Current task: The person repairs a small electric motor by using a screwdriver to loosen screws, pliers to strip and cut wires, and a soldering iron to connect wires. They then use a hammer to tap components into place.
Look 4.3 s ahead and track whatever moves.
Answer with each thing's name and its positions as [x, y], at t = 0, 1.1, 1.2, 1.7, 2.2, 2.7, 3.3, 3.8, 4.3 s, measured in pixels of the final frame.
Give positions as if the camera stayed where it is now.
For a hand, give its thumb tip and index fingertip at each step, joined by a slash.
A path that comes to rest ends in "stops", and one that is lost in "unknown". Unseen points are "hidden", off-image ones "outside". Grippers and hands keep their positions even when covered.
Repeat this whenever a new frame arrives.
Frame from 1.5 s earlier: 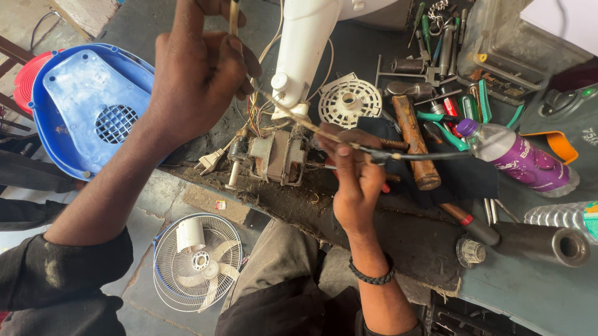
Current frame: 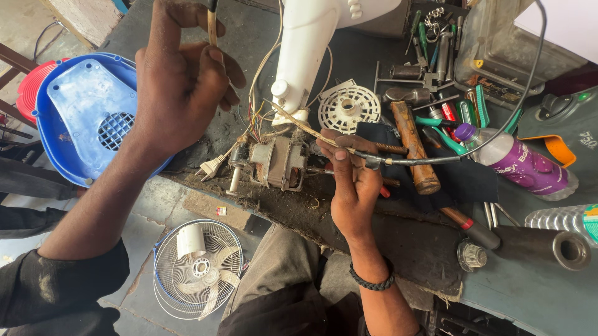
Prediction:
black test lead with beige tip: [212, 17] [238, 32] stops
black test lead with beige tip: [364, 156] [365, 158] [366, 158] [388, 170] [388, 171] [383, 168] [389, 170] [387, 171] [382, 170]
left hand: [209, 49]/[205, 24] [232, 59]/[227, 33] [233, 59]/[227, 35] [233, 58]/[229, 34] [235, 60]/[230, 37] [233, 60]/[228, 40] [234, 60]/[228, 42] [232, 61]/[226, 47] [232, 62]/[226, 46]
right hand: [341, 153]/[336, 139] [342, 154]/[336, 141] [342, 155]/[336, 142] [361, 160]/[358, 150] [362, 164]/[358, 155] [359, 160]/[354, 154] [367, 165]/[361, 159] [365, 166]/[359, 160] [359, 164]/[355, 156]

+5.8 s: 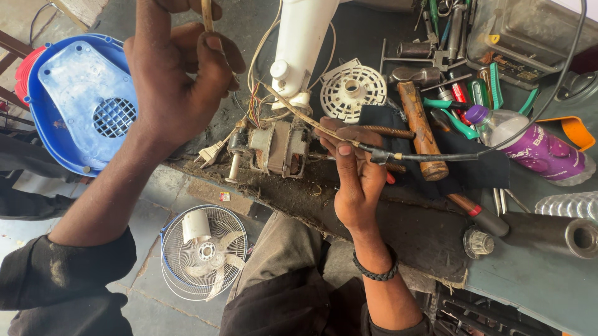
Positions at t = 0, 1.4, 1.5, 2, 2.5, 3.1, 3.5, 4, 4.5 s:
black test lead with beige tip: [206, 9] [230, 11] [248, 11] [247, 4] [245, 6] [237, 3] outside [215, 1] [241, 10]
black test lead with beige tip: [370, 149] [367, 147] [366, 146] [367, 144] [368, 145] [365, 147] [363, 145] [369, 151] [396, 156]
left hand: [205, 39]/[194, 15] [234, 36]/[225, 14] [240, 38]/[229, 15] [241, 37]/[231, 11] [241, 38]/[230, 18] [234, 35]/[221, 15] [220, 32]/[205, 15] [216, 34]/[200, 18] [236, 43]/[226, 22]
right hand: [345, 147]/[340, 133] [343, 143]/[338, 126] [343, 142]/[339, 126] [342, 142]/[336, 125] [342, 143]/[336, 126] [340, 144]/[332, 128] [340, 144]/[333, 128] [343, 148]/[338, 133] [374, 149]/[368, 140]

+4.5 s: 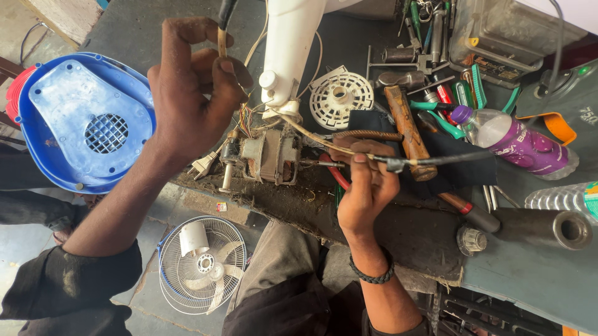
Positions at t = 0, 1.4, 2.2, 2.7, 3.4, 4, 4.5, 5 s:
black test lead with beige tip: [222, 29] [225, 32] [219, 31] [201, 29] [157, 52] [391, 176] hidden hidden
black test lead with beige tip: [383, 161] [384, 164] [377, 159] [358, 160] [366, 158] [397, 186] hidden hidden
left hand: [220, 60]/[209, 41] [225, 60]/[215, 43] [220, 57]/[209, 43] [201, 58]/[190, 42] [174, 79]/[154, 63] [322, 241]/[331, 212] [249, 225]/[253, 212] [238, 224]/[240, 210]
right hand: [361, 154]/[355, 146] [359, 156]/[354, 146] [353, 153]/[349, 144] [334, 158]/[327, 144] [342, 156]/[338, 142] [359, 208]/[357, 191] [525, 99]/[527, 94] [495, 76]/[498, 61]

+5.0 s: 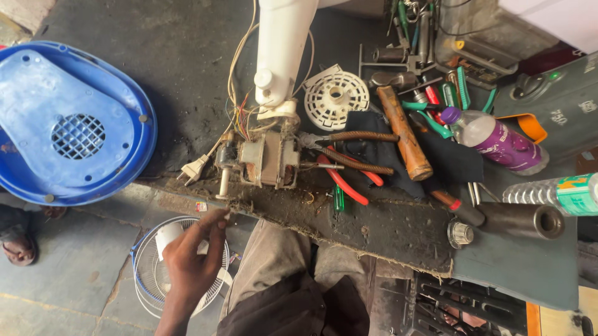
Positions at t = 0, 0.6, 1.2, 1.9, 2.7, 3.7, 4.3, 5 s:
fan motor on white stand: [269, 160] [269, 160] [269, 160] [223, 136] [228, 121] [288, 156] [282, 159] [302, 171]
left hand: [219, 223]/[221, 209] [201, 196]/[179, 173] [228, 199]/[206, 171] [204, 166]/[188, 142] [221, 159]/[207, 133] [239, 152]/[233, 123] [236, 135]/[255, 114] [285, 133]/[257, 101]
right hand: [473, 68]/[474, 53] [355, 188]/[348, 161] [269, 198]/[268, 150] [238, 175]/[235, 95] [222, 163]/[279, 100] [277, 195]/[320, 126] [267, 195]/[313, 137] [293, 200]/[321, 148]

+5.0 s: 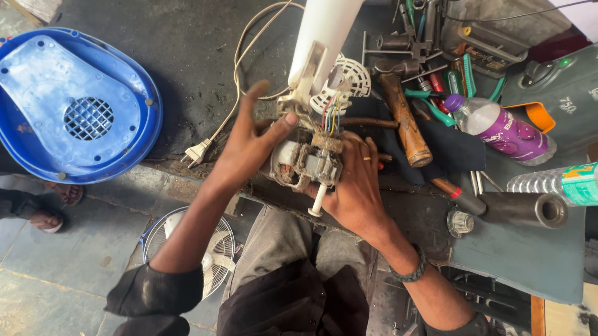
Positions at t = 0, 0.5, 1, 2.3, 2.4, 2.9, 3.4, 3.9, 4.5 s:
fan motor on white stand: [306, 157] [292, 145] [289, 144] [286, 152] stops
green-handled screwdriver: hidden hidden [346, 184] [376, 73] [357, 94] [310, 89] [305, 83] [281, 91] [299, 83]
left hand: [291, 117]/[263, 87] [296, 105]/[285, 83] [282, 114]/[247, 73] [279, 127]/[243, 83] [279, 127]/[243, 83] [279, 127]/[240, 82] [280, 128]/[242, 85] [276, 126]/[242, 83] [281, 128]/[244, 83]
right hand: [296, 187]/[325, 135] [325, 174]/[345, 127] [350, 190]/[369, 178] [389, 47]/[398, 51] [376, 59]/[384, 60] [303, 54]/[320, 52] [294, 48]/[311, 49] [249, 59]/[249, 76] [293, 40]/[290, 55]

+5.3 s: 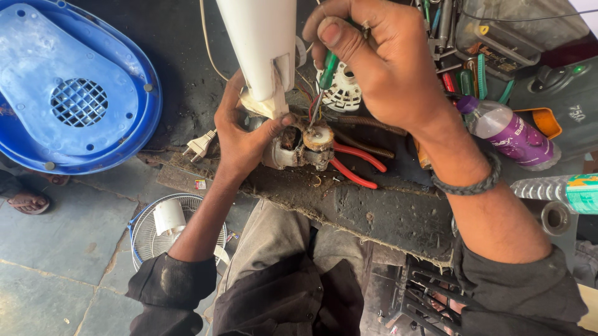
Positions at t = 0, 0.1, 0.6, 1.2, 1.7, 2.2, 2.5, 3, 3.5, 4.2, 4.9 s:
green-handled screwdriver: [327, 77] [326, 77] [319, 88] [308, 96] [321, 84] [322, 82] [321, 79] [321, 80] [320, 79] [321, 78] [323, 63]
right hand: [326, 29]/[313, 48] [326, 22]/[306, 46] [328, 5]/[306, 43] outside/[313, 49] [302, 52]/[316, 32] [306, 51]/[303, 30] [310, 44]/[321, 34] [313, 50]/[322, 33] [304, 49]/[312, 34] [307, 56]/[307, 32] [309, 77]/[302, 59]

